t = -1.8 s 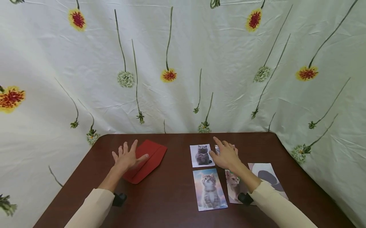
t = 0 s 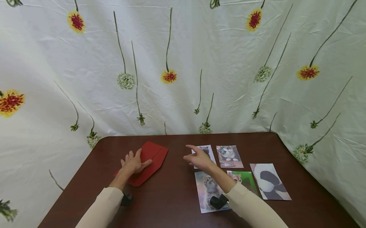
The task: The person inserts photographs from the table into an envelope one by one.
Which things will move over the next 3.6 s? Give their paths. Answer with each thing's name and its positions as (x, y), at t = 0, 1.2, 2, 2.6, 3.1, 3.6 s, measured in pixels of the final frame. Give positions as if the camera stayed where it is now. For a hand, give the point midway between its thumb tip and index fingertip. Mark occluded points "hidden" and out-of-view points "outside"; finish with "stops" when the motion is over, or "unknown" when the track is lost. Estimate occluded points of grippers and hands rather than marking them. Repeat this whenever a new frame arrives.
red envelope: (146, 165) (144, 165) (150, 165) (153, 165) (158, 165) (166, 164)
left hand: (138, 155) (138, 156) (142, 156) (146, 156) (152, 156) (162, 155)
right hand: (178, 151) (168, 157) (186, 151) (215, 148) (234, 147) (252, 148)

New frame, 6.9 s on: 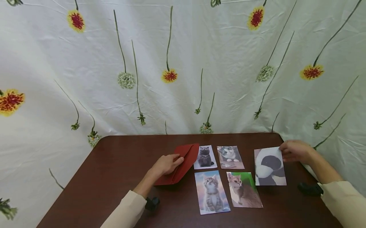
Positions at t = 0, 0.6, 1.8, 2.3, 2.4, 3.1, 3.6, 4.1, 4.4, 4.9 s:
black and white animal photo: (270, 167) (243, 155) (200, 157) (194, 159) (193, 159) (188, 160) (187, 162) (184, 164) stops
right hand: (271, 149) (247, 141) (204, 144) (198, 147) (197, 147) (190, 147) (188, 150) (183, 152) (182, 153) (180, 153)

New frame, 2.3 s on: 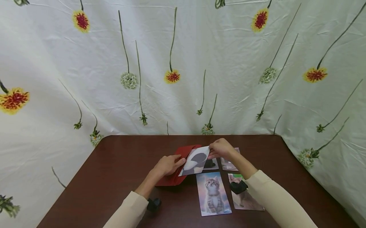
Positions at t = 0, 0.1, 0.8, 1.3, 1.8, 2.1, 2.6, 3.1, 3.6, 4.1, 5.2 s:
black and white animal photo: (196, 160) (195, 160) (190, 161) (188, 163) (186, 164) stops
right hand: (200, 148) (199, 148) (192, 147) (190, 151) (185, 152) (184, 153) (182, 154) (189, 149) (205, 146) (222, 148) (243, 166)

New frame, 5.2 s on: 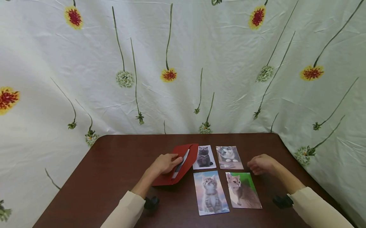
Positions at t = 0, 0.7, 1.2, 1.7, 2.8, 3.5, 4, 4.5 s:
black and white animal photo: (181, 165) (181, 164) (181, 165) (181, 165) (181, 165) (181, 165) (181, 165) (176, 174)
ginger cat photo with green background: (243, 189) (243, 189) (243, 190) (241, 183) (228, 166) (209, 156) (197, 162) (191, 164)
right hand: (241, 164) (242, 171) (242, 174) (242, 168) (232, 151) (217, 142) (203, 148) (198, 151)

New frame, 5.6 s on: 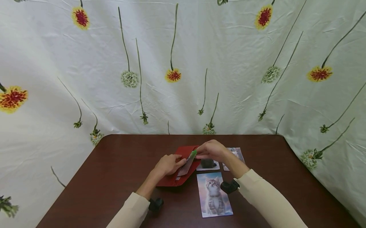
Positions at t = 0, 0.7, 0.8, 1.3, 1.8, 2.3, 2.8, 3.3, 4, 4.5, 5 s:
right hand: (189, 150) (185, 155) (184, 156) (182, 156) (183, 155) (195, 146) (219, 140) (233, 144) (235, 147) (233, 148) (233, 151)

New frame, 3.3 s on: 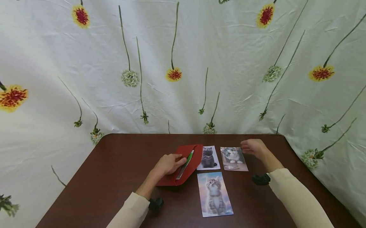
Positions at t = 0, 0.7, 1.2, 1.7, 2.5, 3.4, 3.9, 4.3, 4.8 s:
gray and white cat photo: (234, 159) (234, 159) (233, 160) (232, 162) (232, 160) (237, 153) (233, 151) (224, 151) (212, 156)
right hand: (234, 143) (236, 146) (233, 148) (233, 150) (231, 147) (239, 140) (236, 137) (226, 139) (215, 143)

